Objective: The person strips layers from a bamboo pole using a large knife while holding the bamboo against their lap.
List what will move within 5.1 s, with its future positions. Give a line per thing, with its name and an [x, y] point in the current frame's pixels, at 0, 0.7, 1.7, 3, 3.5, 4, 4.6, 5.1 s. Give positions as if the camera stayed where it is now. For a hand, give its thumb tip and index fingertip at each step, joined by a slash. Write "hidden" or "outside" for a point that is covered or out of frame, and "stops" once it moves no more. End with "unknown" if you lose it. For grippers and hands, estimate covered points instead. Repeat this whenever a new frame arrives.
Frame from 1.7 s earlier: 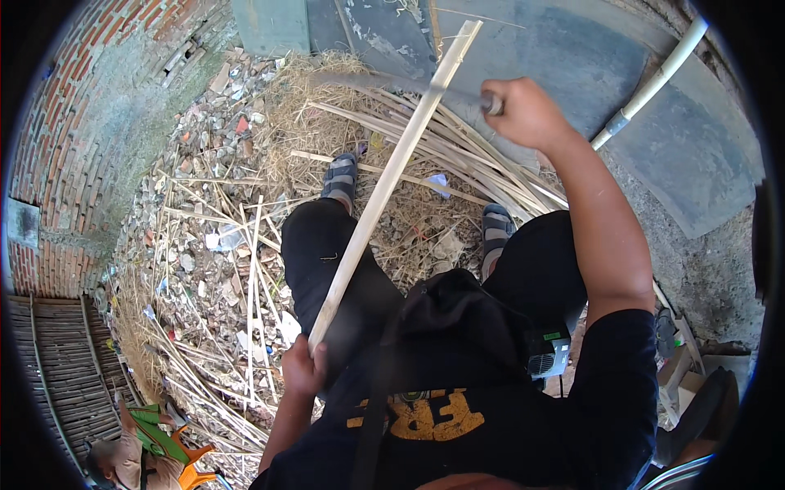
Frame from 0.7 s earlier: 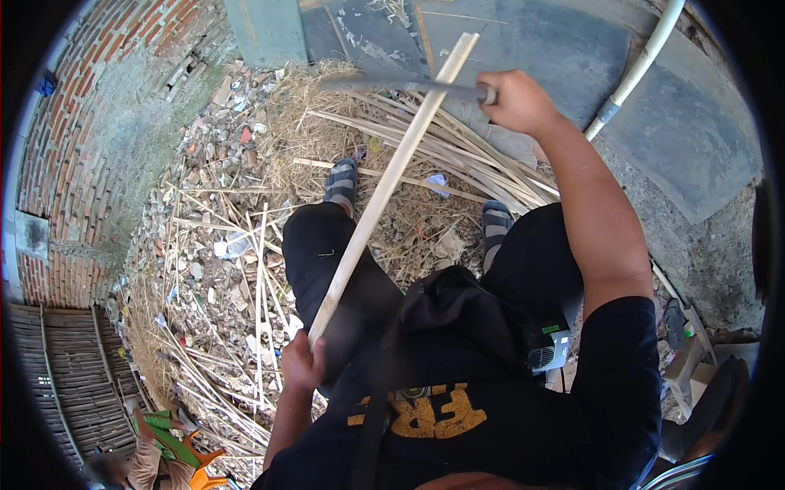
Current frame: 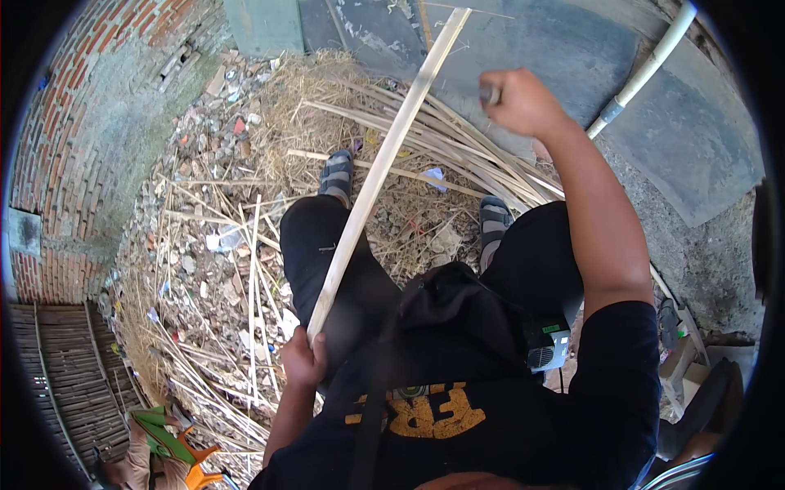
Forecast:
large knife with wooden handle: [423, 85] [378, 117] [376, 144] [413, 70] [400, 78] [414, 55] [395, 102] [389, 91]
right hand: [492, 107]/[484, 95] [469, 121]/[462, 104] [466, 119]/[457, 109] [483, 100]/[477, 91] [479, 106]/[477, 96] [487, 95]/[481, 82] [482, 115]/[475, 105] [477, 110]/[469, 98]

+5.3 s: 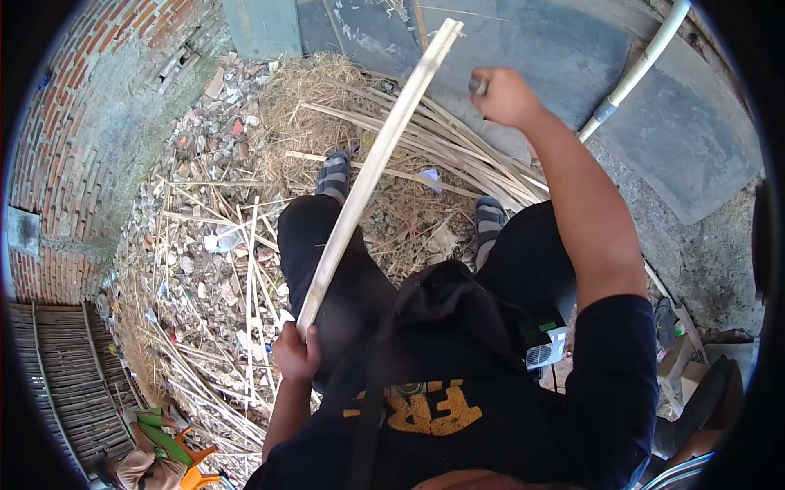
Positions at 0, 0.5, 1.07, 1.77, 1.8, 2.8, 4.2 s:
long pale bamboo strip: [369, 175] [374, 167] [374, 171] [375, 181] [376, 182] [388, 193] [373, 176]
large knife with wooden handle: [435, 78] [443, 81] [442, 76] [409, 66] [408, 72] [412, 94] [398, 87]
left hand: [312, 326]/[300, 336] [310, 330]/[297, 339] [310, 329]/[298, 336] [308, 336]/[304, 343] stops
right hand: [478, 107]/[469, 95] [481, 101]/[472, 88] [480, 97]/[473, 84] [493, 93]/[485, 78] [492, 95]/[484, 80] [479, 115]/[482, 106] [461, 117]/[462, 107]

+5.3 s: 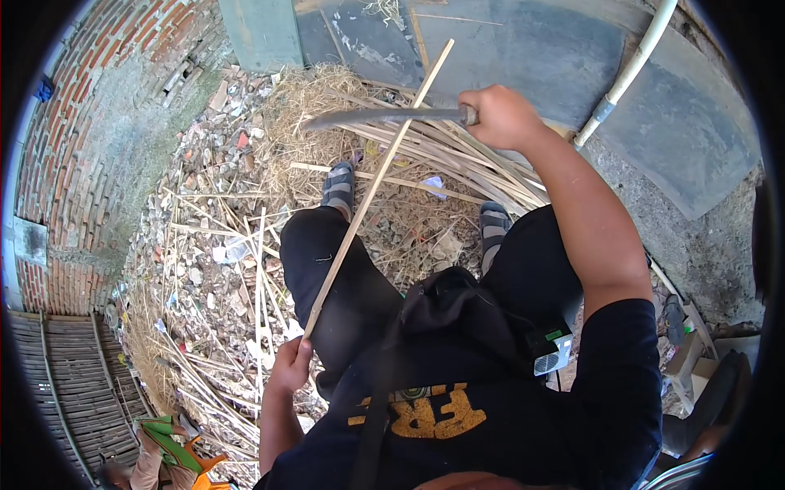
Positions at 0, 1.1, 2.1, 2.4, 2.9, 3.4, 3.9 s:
long pale bamboo strip: [375, 184] [360, 199] [400, 172] [398, 174] [398, 173] [401, 178] [394, 191]
large knife with wooden handle: [390, 115] [481, 142] [458, 33] [444, 45] [442, 47] [449, 50] [448, 54]
left hand: [308, 339]/[314, 352] [296, 337]/[300, 349] [528, 353]/[555, 327] [542, 350]/[577, 333] [520, 358]/[572, 338] [513, 343]/[568, 325] [488, 345]/[544, 309]
right hand: [473, 123]/[468, 111] [436, 110]/[434, 108] [455, 109]/[447, 101] [451, 112]/[443, 106] stops

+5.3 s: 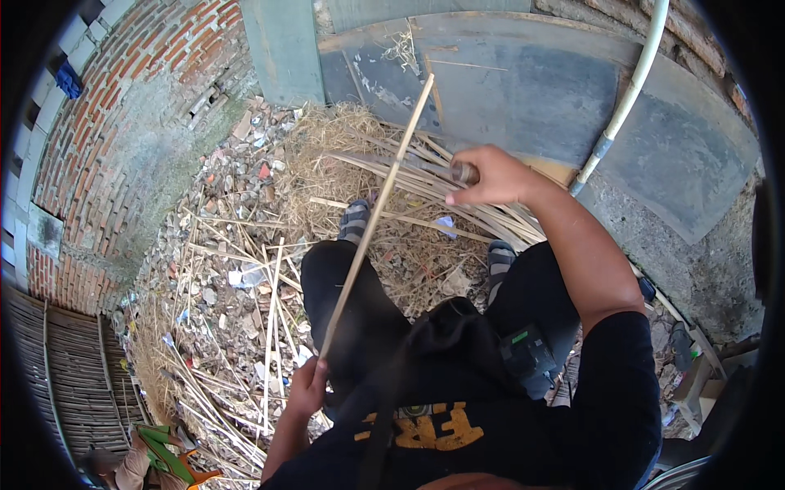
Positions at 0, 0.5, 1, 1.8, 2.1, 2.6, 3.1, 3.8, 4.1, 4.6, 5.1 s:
long pale bamboo strip: [377, 213] [391, 219] [390, 216] [394, 223] [395, 212] [396, 214] [390, 218] [396, 210] [391, 219] stops
large knife with wooden handle: [402, 167] [390, 190] [388, 192] [426, 144] [384, 199] [387, 197] [383, 198] [393, 178] [415, 148] [416, 142] [419, 139]
right hand: [452, 192]/[459, 172] [460, 195]/[461, 181] [456, 191]/[455, 182] [478, 168]/[473, 156] [463, 193]/[461, 183] [463, 193]/[459, 183] [460, 197]/[454, 183] [466, 187]/[459, 174] [471, 173]/[467, 162] [469, 166]/[466, 156] [468, 171]/[461, 158]

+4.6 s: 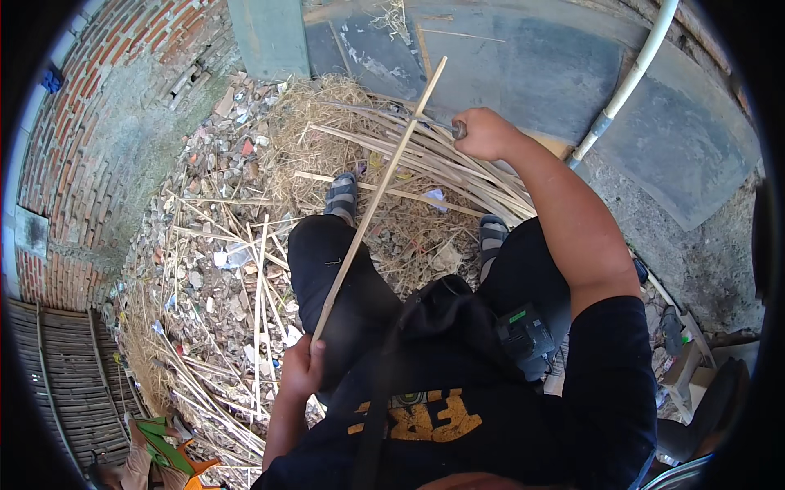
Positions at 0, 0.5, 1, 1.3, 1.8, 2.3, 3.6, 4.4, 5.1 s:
large knife with wooden handle: [405, 116] [407, 113] [375, 165] [407, 112] [404, 123] [377, 154] [401, 122] [404, 109] [387, 125]
right hand: [461, 141]/[457, 131] [460, 146]/[452, 133] [459, 164]/[452, 152] [464, 140]/[456, 126] [459, 152]/[458, 140] [458, 159]/[452, 151] [457, 152]/[456, 142] [464, 137]/[464, 127] [455, 146]/[456, 134]

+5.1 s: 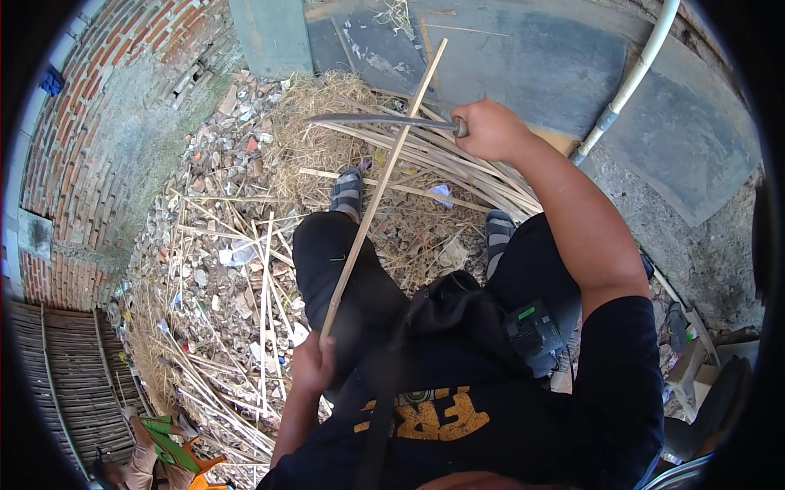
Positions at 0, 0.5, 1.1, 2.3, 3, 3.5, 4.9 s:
long pale bamboo strip: [383, 186] [394, 201] [383, 189] [386, 188] [384, 184] [386, 190] [397, 193]
large knife with wooden handle: [392, 120] [419, 99] [388, 138] [366, 187] [410, 98] [416, 102] [390, 138]
right hand: [461, 141]/[463, 129] [483, 125]/[479, 116] [463, 149]/[459, 142] [449, 166]/[441, 156] [460, 125]/[454, 114] [468, 137]/[462, 126] [469, 147]/[463, 136]

